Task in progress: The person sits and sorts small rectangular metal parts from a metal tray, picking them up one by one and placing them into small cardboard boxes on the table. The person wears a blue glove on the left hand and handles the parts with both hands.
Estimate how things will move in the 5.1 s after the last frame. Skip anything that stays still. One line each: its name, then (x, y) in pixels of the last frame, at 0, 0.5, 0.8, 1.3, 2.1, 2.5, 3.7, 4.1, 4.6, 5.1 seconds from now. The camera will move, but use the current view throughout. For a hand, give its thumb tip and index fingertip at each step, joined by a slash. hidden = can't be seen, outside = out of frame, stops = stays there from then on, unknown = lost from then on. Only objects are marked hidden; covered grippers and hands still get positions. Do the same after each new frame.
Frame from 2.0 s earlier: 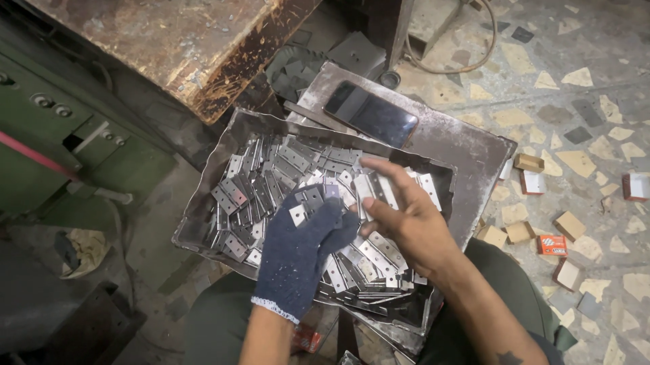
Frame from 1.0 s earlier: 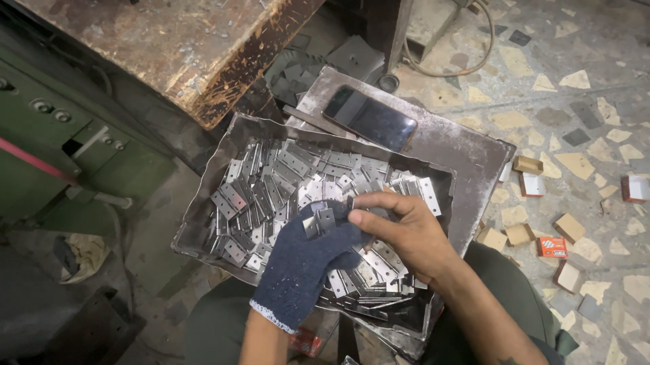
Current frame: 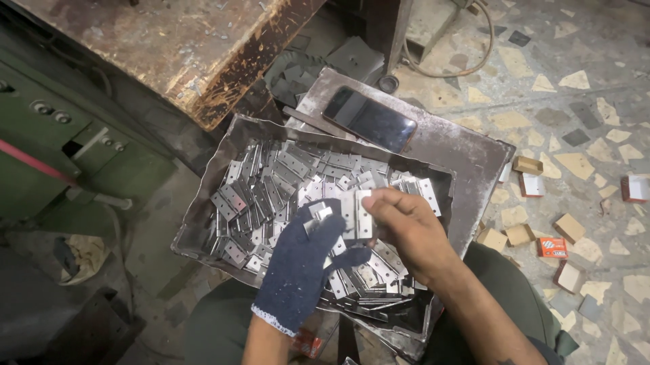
bunch of metal hinges: (320, 217) (316, 210) (327, 208) (314, 218) (321, 224) (318, 202) (323, 219) (315, 208) (344, 210) (348, 206)
left hand: (336, 222)/(351, 211) (325, 215)/(334, 200) (327, 218)/(338, 206) (338, 216)/(349, 210) (352, 227)/(353, 212) (327, 216)/(334, 205) (354, 228)/(356, 209) (330, 214)/(344, 203) (351, 237)/(347, 220) (360, 233)/(358, 228)
right hand: (368, 204)/(358, 212) (377, 195)/(370, 175) (367, 209)/(352, 204) (359, 219)/(354, 218) (358, 218)/(350, 211) (380, 192)/(367, 206) (357, 219)/(350, 212) (378, 192)/(367, 205) (371, 204)/(364, 194) (358, 221)/(350, 214)

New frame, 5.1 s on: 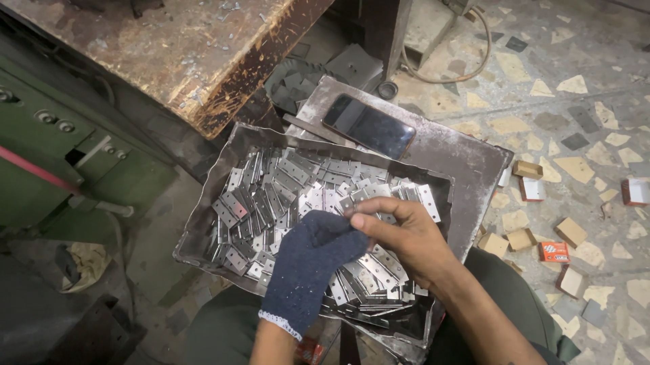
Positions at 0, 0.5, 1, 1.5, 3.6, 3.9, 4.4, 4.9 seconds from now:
orange cardboard box lid: hidden hidden hidden hidden outside outside (343, 39) (535, 96)
left hand: (359, 236)/(358, 232) (342, 225)/(347, 220) (301, 208)/(302, 198) (304, 209)/(308, 200) outside outside (373, 120)/(340, 109) (358, 187)/(350, 181)
right hand: (358, 224)/(349, 218) (368, 204)/(359, 218) (353, 229)/(342, 196) (387, 217)/(361, 197) unknown

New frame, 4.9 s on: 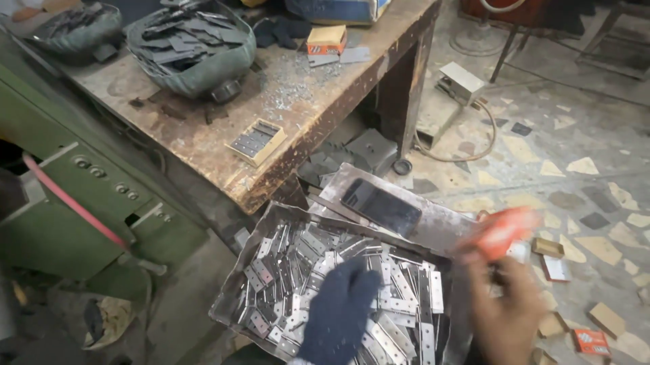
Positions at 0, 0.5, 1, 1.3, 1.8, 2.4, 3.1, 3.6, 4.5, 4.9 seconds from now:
orange cardboard box lid: (503, 233) (588, 237) stops
single metal hinge: hidden hidden (424, 260) (400, 293) (383, 302) (379, 299) (382, 298) hidden hidden hidden
stack of metal hinges: (253, 141) (253, 141) (253, 141) (253, 141) (253, 141) (253, 141) (253, 141) (259, 140) (269, 139) (259, 134)
left hand: (374, 274)/(367, 266) (405, 267)/(407, 263) (412, 265)/(413, 263) (386, 312)/(400, 308) (370, 322)/(379, 311) (378, 320)/(377, 305) (361, 309)/(359, 292) (254, 153)/(275, 135) (288, 155)/(263, 136) (274, 146)/(263, 142)
right hand: (462, 265)/(468, 255) (459, 267)/(488, 240) (448, 276)/(452, 252) (405, 297)/(394, 282) (386, 306)/(381, 293) (388, 311)/(383, 281) (389, 303)/(385, 283) (389, 305)/(387, 284) (378, 319)/(374, 302) (375, 314)/(374, 297)

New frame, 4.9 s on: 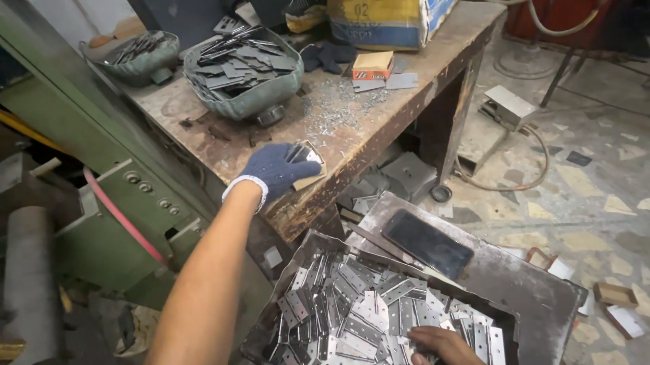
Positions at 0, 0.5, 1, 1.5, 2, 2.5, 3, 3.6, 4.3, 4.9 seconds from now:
stack of metal hinges: (302, 156) (288, 189) (376, 325) (388, 342) (376, 330) (378, 326) (367, 318) (377, 332) (380, 335) (366, 319)
left hand: (315, 169)/(304, 164) (298, 183)/(310, 199) (393, 337)/(402, 336) (412, 358)/(418, 349) (401, 348)/(408, 332) (406, 346)/(412, 338) (384, 343)/(394, 336) (404, 364)/(416, 343) (407, 358)/(418, 345) (395, 357)/(401, 342)
right hand: (412, 354)/(411, 335) (417, 344)/(413, 327) (442, 352)/(433, 336) (435, 346)/(423, 334) (415, 334)/(412, 324) (415, 333)/(412, 321) (445, 315)/(439, 289) (416, 340)/(409, 329) (418, 340)/(412, 329) (450, 315)/(439, 302)

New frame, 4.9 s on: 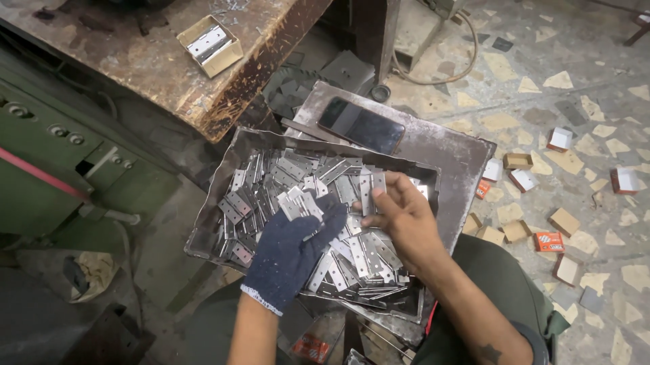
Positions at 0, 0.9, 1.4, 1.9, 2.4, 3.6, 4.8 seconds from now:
stack of metal hinges: (300, 205) (312, 214) (314, 215) (312, 209) (311, 209) (311, 207) (313, 216)
left hand: (328, 231)/(333, 217) (340, 231)/(348, 218) (339, 224)/(350, 214) (322, 236)/(321, 226) (335, 231)/(341, 217) (326, 216)/(339, 209) (336, 246)/(346, 223)
right hand: (377, 189)/(368, 180) (346, 220)/(341, 214) (346, 218)/(344, 213) (376, 187)/(366, 187) (349, 218)/(341, 211) (380, 186)/(373, 183) (357, 208)/(353, 207)

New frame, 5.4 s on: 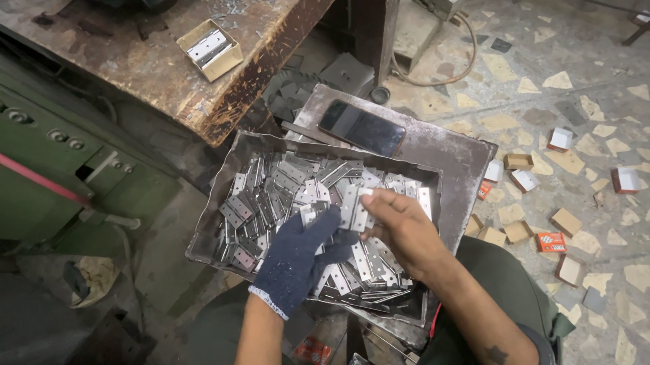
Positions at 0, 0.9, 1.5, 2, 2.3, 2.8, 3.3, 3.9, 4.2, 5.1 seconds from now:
stack of metal hinges: (315, 217) (324, 216) (315, 219) (322, 220) (322, 221) (322, 222) (323, 223) (313, 211) (303, 210) (317, 217)
left hand: (334, 246)/(339, 216) (332, 220)/(345, 219) (336, 223)/(348, 224) (346, 223)/(353, 222) (340, 225)/(349, 217) (350, 223)/(345, 218) (353, 226)/(345, 215) (325, 219)/(332, 203) (316, 216)/(318, 197) (339, 223)/(344, 210)
right hand: (365, 201)/(354, 208) (354, 217)/(347, 211) (356, 213)/(351, 214) (349, 219)/(343, 216) (350, 217)/(346, 219) (349, 220)/(344, 210) (352, 220)/(344, 211) (363, 201)/(356, 210) (366, 202)/(360, 186) (349, 220)/(343, 207)

